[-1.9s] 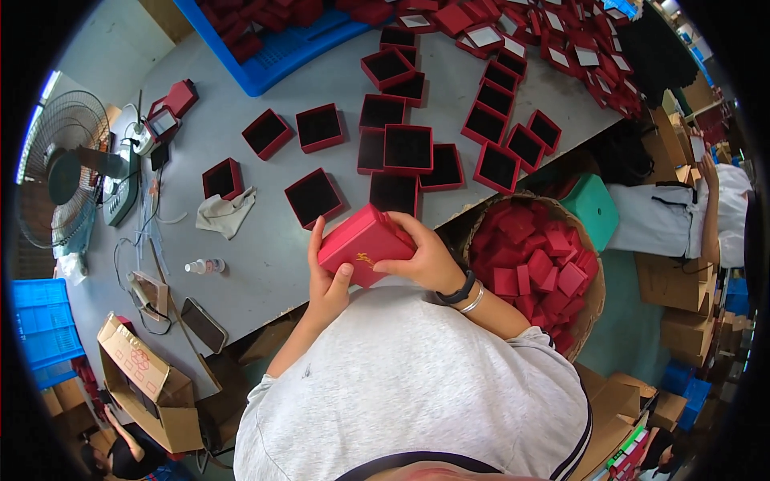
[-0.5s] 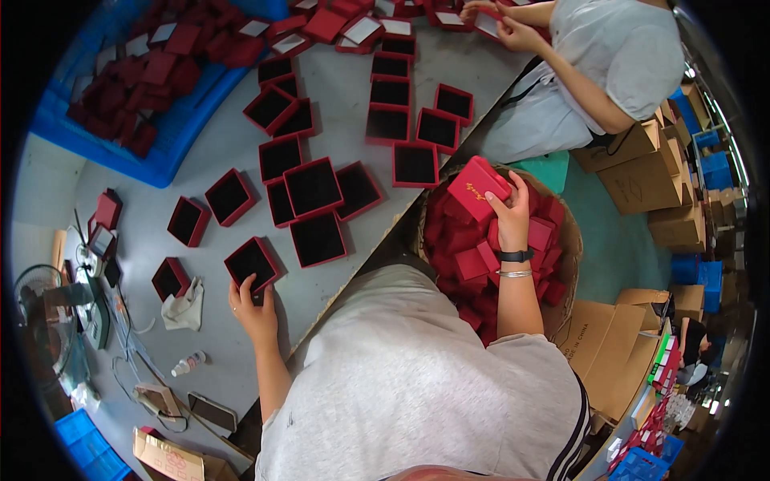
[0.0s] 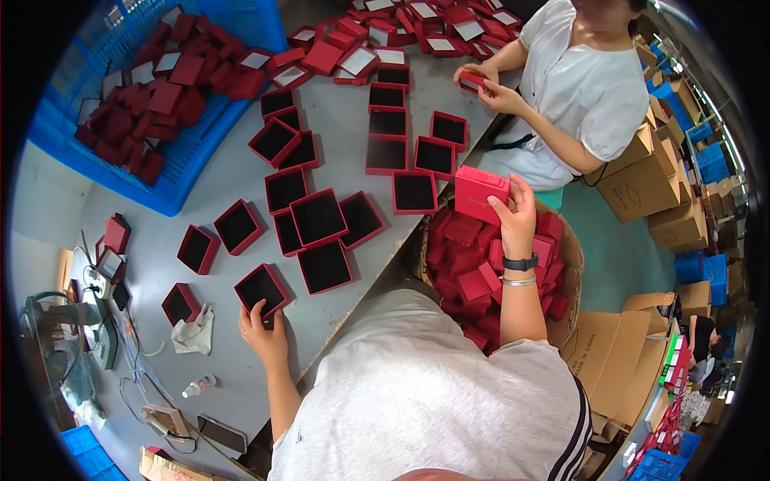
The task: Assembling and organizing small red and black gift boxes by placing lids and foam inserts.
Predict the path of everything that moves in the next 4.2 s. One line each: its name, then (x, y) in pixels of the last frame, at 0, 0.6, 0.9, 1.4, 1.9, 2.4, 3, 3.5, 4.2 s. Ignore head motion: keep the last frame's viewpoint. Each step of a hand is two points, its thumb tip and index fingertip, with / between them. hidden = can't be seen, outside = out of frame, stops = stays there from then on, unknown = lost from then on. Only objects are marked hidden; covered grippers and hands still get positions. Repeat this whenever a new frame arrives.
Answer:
closed red gift box with gold lettering: (481, 195) (486, 201) (482, 204) (481, 215) hidden hidden hidden hidden hidden
red box base with black foam lining: (262, 292) (262, 293) (262, 291) (262, 293) (265, 292) (241, 306) (299, 286) (297, 312) (261, 317)
red box base with white interior: hidden hidden hidden hidden hidden (365, 62) (342, 238) (346, 271) (327, 121)
left hand: (276, 312)/(262, 302) (277, 313)/(261, 302) (277, 313)/(262, 301) (276, 313)/(261, 302) (276, 318)/(266, 316) (253, 335)/(242, 340) (316, 316)/(305, 318) (317, 341)/(305, 344) (277, 336)/(269, 339)
right hand: (491, 197)/(510, 174) (506, 194)/(510, 182) (502, 195)/(506, 183) (496, 206)/(498, 193) (455, 173)/(459, 159) (360, 76)/(362, 73) (373, 211)/(343, 218) (369, 296)/(357, 292) (330, 132)/(326, 120)

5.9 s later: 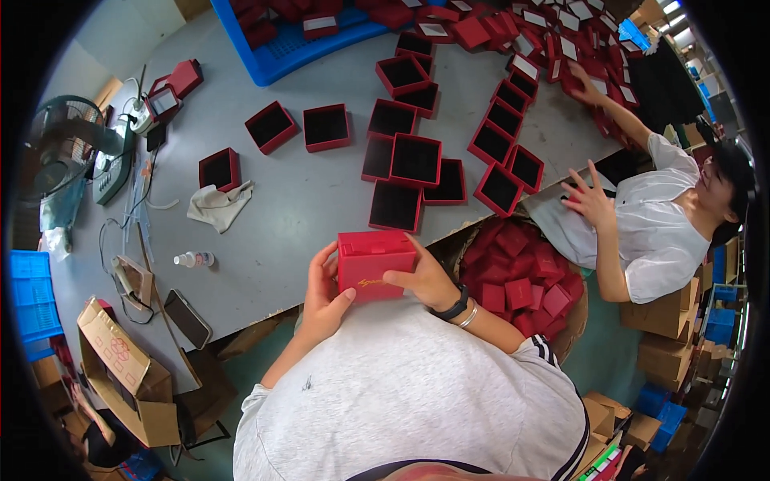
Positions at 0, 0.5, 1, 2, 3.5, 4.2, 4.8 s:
red box base with black foam lining: (375, 247) (373, 281) (377, 294) (374, 265) (383, 274) (391, 278) (423, 237)
red lid with gold lettering: (377, 274) (375, 294) (378, 305) (397, 271) (405, 279) (403, 280) (435, 244)
left hand: (357, 288)/(333, 239) (370, 315)/(354, 270) (377, 319)/(368, 288) (359, 288)/(374, 236) (387, 304)/(383, 251) (387, 317)/(392, 250) (403, 239)/(407, 195)
right hand: (383, 276)/(384, 229) (381, 315)/(383, 268) (387, 318)/(386, 290) (383, 309)/(392, 236) (385, 314)/(401, 251) (385, 316)/(396, 245) (411, 280)/(447, 200)

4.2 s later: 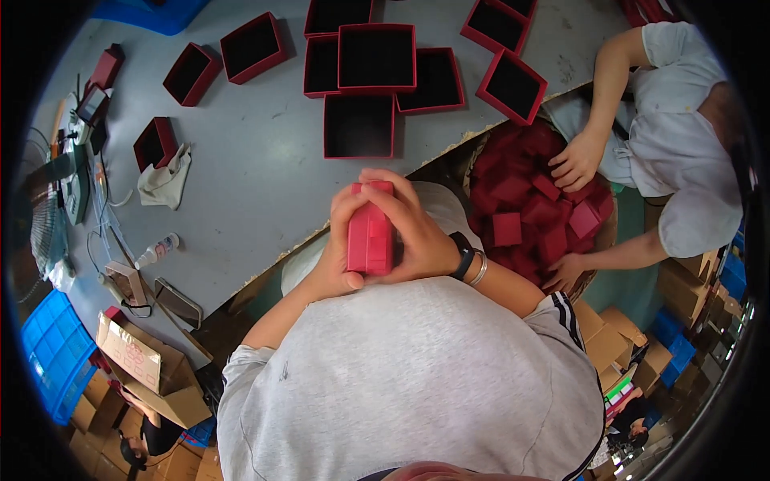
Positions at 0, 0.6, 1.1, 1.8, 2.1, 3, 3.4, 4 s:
red box base with black foam lining: (360, 234) (387, 185) hidden hidden hidden hidden hidden hidden
red lid with gold lettering: (378, 234) (408, 192) hidden hidden hidden hidden hidden hidden
black foam insert: hidden hidden hidden hidden outside (223, 86) (236, 104) (248, 95)
left hand: (357, 293)/(361, 191) (351, 197)/(366, 114) (299, 121)/(269, 88) (328, 134)/(306, 109) (300, 120)/(279, 98) (231, 87)/(221, 81) (254, 95)/(239, 97) (263, 90)/(244, 88)
right hand: (363, 280)/(357, 192) (375, 254)/(411, 128) (606, 124)/(623, 104) outside unknown

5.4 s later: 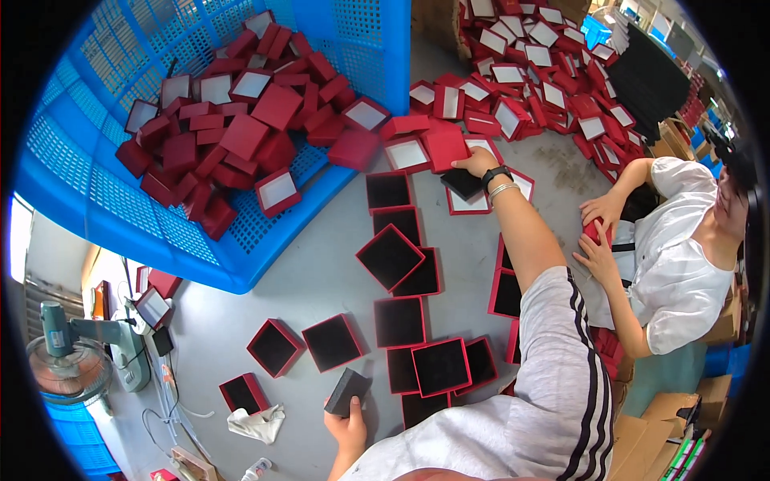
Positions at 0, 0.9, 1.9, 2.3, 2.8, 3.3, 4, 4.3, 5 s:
black foam insert: (346, 392) (329, 398) (427, 466) outside (414, 478) (423, 476) (432, 463) (430, 455) (424, 439)
black foam insert: (462, 183) (484, 234) hidden hidden hidden outside (487, 480) (487, 475) (482, 470)
red box base with white interior: (445, 148) (463, 186) (440, 442) (448, 452) (428, 454) (430, 449) (427, 448) (423, 441) (420, 433)
left hand: (355, 398)/(348, 394) (338, 402)/(329, 394) (428, 477)/outside outside outside/(393, 477) outside/(404, 480) outside/(409, 461) outside/(393, 447) (419, 458)/(396, 429)
right hand: (449, 163)/(460, 151) (475, 198)/(466, 176) (464, 450)/(452, 469) (462, 469)/(454, 480) (466, 455)/(455, 470) (454, 474)/(438, 437) outside/(437, 428) (449, 477)/(437, 424) (448, 454)/(442, 417)

